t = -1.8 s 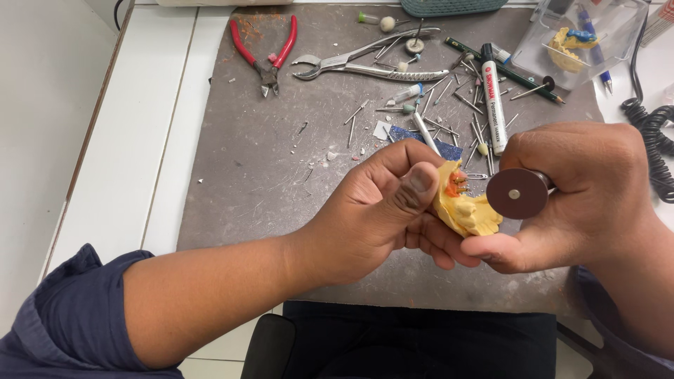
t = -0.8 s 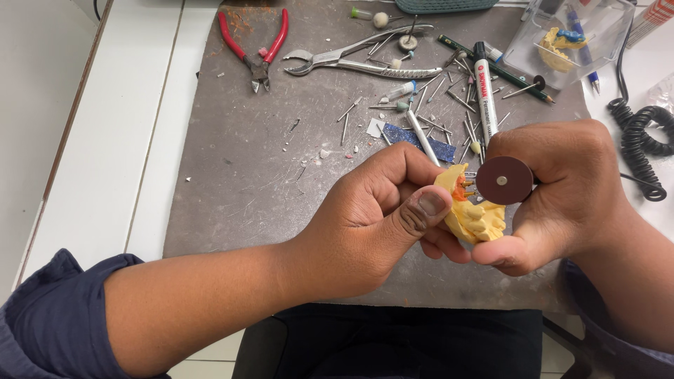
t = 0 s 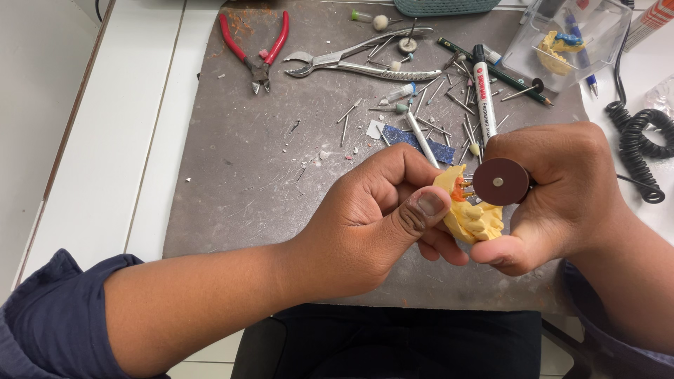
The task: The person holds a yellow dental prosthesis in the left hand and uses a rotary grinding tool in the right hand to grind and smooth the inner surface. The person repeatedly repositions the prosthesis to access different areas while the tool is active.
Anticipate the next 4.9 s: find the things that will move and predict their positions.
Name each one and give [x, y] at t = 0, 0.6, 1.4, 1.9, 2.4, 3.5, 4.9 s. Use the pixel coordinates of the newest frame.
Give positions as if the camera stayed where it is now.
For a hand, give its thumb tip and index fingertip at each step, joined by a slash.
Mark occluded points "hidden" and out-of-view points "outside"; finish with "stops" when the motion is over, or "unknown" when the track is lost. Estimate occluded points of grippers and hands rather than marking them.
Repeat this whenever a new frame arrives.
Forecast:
yellow dental model: [468, 211] [467, 210] [468, 210] [471, 209] [470, 209] [470, 210] [466, 192]
rotary grinding tool with brown disc: [505, 180] [504, 179] [504, 178] [508, 178] [506, 179] [507, 179] [525, 175]
left hand: [436, 199]/[449, 200] [437, 198]/[449, 200] [437, 197]/[447, 199] [441, 197]/[449, 199] [442, 196]/[453, 197] [440, 199]/[451, 197] [452, 227]/[460, 164]
right hand: [473, 258]/[511, 191] [476, 257]/[513, 191] [474, 253]/[511, 190] [478, 252]/[509, 188] [477, 255]/[512, 190] [480, 256]/[504, 184] [477, 227]/[515, 190]

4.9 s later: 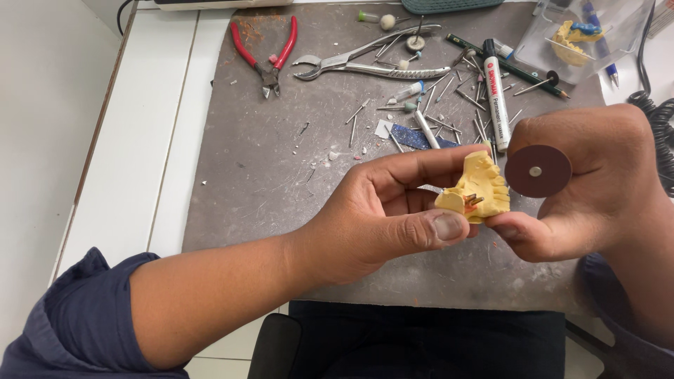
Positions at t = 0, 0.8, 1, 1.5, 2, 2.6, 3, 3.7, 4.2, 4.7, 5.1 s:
yellow dental model: [477, 189] [451, 206] [445, 205] [441, 203] [444, 202] [446, 201] [446, 204] stops
rotary grinding tool with brown disc: [540, 171] [496, 202] [485, 199] [478, 198] [480, 198] [483, 197] [483, 199] [487, 196] stops
left hand: [463, 225]/[472, 161] [452, 256]/[431, 190] [448, 257]/[428, 189] [446, 252]/[426, 188] [447, 255]/[433, 183] [452, 253]/[443, 179] [451, 254]/[443, 185] [451, 254]/[444, 182] [453, 256]/[443, 187] stops
right hand: [490, 225]/[532, 186] [464, 248]/[503, 202] [459, 249]/[489, 202] [449, 249]/[490, 199] [456, 250]/[479, 194] [456, 243]/[479, 193] [462, 246]/[488, 198] [462, 243]/[501, 206] [459, 244]/[494, 202] [464, 243]/[496, 202] [465, 245]/[492, 203]

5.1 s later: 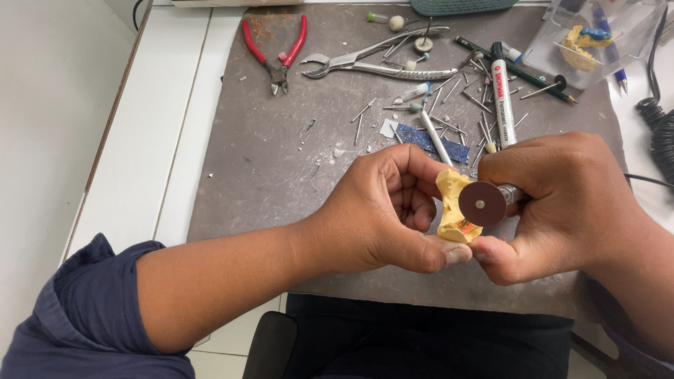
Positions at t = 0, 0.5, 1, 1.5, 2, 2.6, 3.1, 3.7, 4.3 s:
yellow dental model: [454, 205] [455, 206] [454, 206] [455, 206] [463, 185] [466, 179] [424, 153] [420, 140] [439, 151]
rotary grinding tool with brown disc: [493, 200] [493, 201] [493, 199] [494, 201] [529, 181] [529, 191] [497, 180] [499, 172] [537, 210]
left hand: [455, 258]/[451, 190] [455, 258]/[451, 190] [457, 260]/[451, 190] [457, 259]/[448, 187] [471, 226]/[451, 168] [440, 201]/[461, 151] [444, 185]/[462, 175] [394, 132]/[452, 127] [421, 163]/[426, 143]
right hand: [467, 248]/[496, 207] [465, 248]/[502, 206] [467, 249]/[506, 213] [472, 248]/[505, 208] [473, 231]/[507, 194] [464, 223]/[507, 194] [457, 187]/[486, 186] [445, 170]/[453, 148] [467, 180]/[471, 159]

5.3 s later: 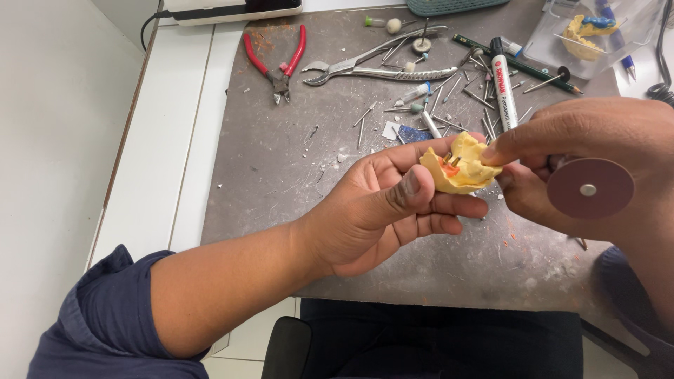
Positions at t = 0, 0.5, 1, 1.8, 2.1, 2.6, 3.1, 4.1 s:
yellow dental model: [460, 166] [466, 172] [472, 191] stops
rotary grinding tool with brown disc: [587, 185] [528, 185] [526, 206] [521, 202] stops
left hand: [416, 170]/[465, 148] [458, 229]/[454, 141] [461, 255]/[456, 160] [461, 247]/[457, 158] [462, 245]/[460, 159] [467, 248]/[465, 153] stops
right hand: [492, 171]/[496, 146] [478, 221]/[529, 181] [481, 230]/[537, 190] [477, 227]/[527, 187] [479, 228]/[529, 188] [478, 226]/[527, 187] [479, 223]/[522, 181] [482, 229]/[532, 190]

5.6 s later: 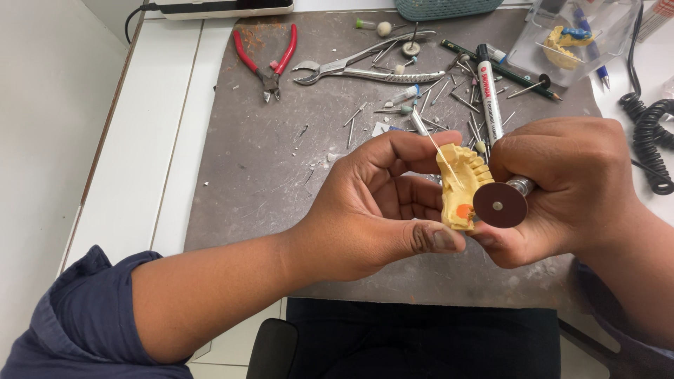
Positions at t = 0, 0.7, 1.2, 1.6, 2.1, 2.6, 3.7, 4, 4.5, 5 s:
rotary grinding tool with brown disc: [507, 200] [507, 194] [510, 178] [507, 181] [494, 181] [491, 177] [493, 178] [494, 176] [496, 176] [503, 176]
left hand: [452, 242]/[450, 157] [456, 239]/[454, 151] [453, 221]/[454, 148] [429, 207]/[462, 169] [429, 210]/[461, 163] [431, 211]/[458, 155] [437, 212]/[458, 155] stops
right hand: [465, 226]/[514, 189] [468, 222]/[519, 186] [460, 219]/[506, 175] [454, 230]/[502, 184] [441, 227]/[513, 194] [446, 227]/[511, 194] [448, 226]/[526, 195] [452, 224]/[513, 189] [453, 224]/[518, 191] [453, 224]/[515, 184]

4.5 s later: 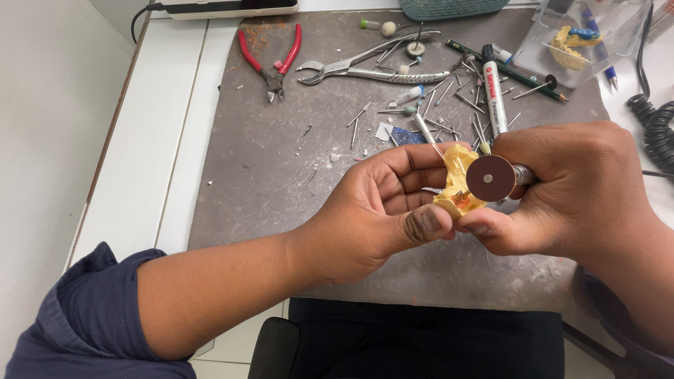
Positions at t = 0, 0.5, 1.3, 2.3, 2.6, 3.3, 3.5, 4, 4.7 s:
right hand: [457, 225]/[522, 192] [456, 225]/[520, 185] [458, 222]/[525, 192] [462, 217]/[511, 183] stops

